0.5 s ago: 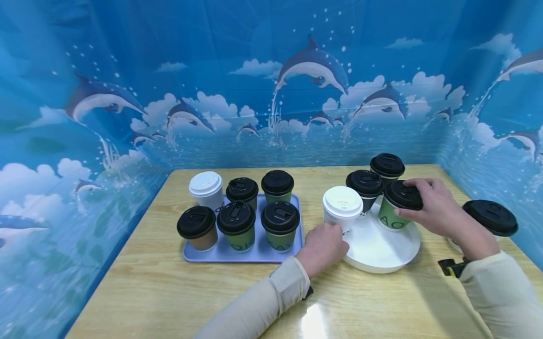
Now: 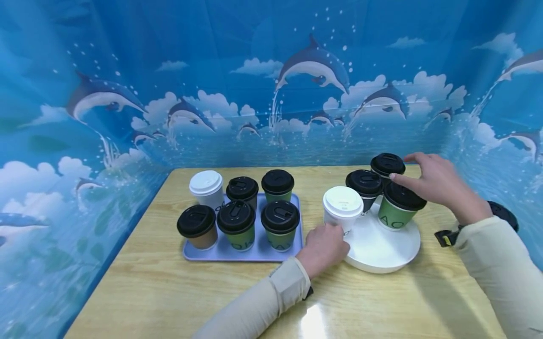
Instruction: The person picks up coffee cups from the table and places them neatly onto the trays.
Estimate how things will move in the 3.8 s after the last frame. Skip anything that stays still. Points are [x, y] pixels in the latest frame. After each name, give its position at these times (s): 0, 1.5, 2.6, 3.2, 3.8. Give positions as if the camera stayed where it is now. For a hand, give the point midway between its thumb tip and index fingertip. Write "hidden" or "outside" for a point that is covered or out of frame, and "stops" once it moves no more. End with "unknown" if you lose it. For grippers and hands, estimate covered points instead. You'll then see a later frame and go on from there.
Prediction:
black paper cup with black lid: [386, 171] [388, 169] [398, 170] [404, 156] [426, 166]
left hand: [338, 247] [365, 269] stops
right hand: [399, 167] [387, 162] [394, 161] [401, 139] [426, 146]

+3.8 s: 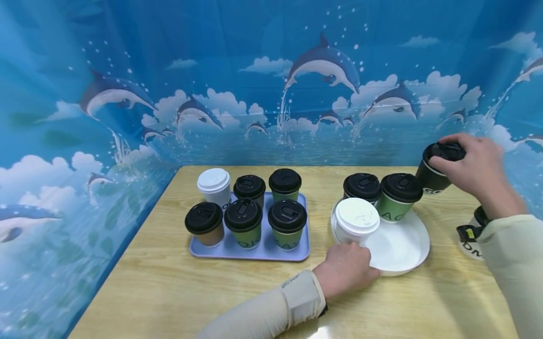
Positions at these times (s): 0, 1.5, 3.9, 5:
black paper cup with black lid: [438, 168] [422, 224] [430, 217] [430, 217]
white paper cup with black lid: [475, 237] [475, 237] hidden [508, 221]
right hand: [439, 148] [416, 212] unknown

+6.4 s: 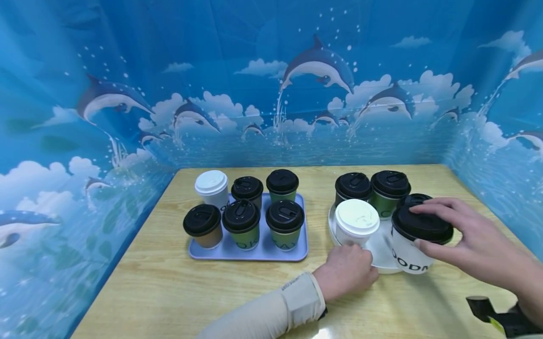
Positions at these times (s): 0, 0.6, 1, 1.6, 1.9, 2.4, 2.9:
white paper cup with black lid: [417, 241] [400, 237] [395, 236] [399, 241] [398, 241] stops
right hand: [411, 227] [398, 227] [394, 229] [397, 234] [394, 235] stops

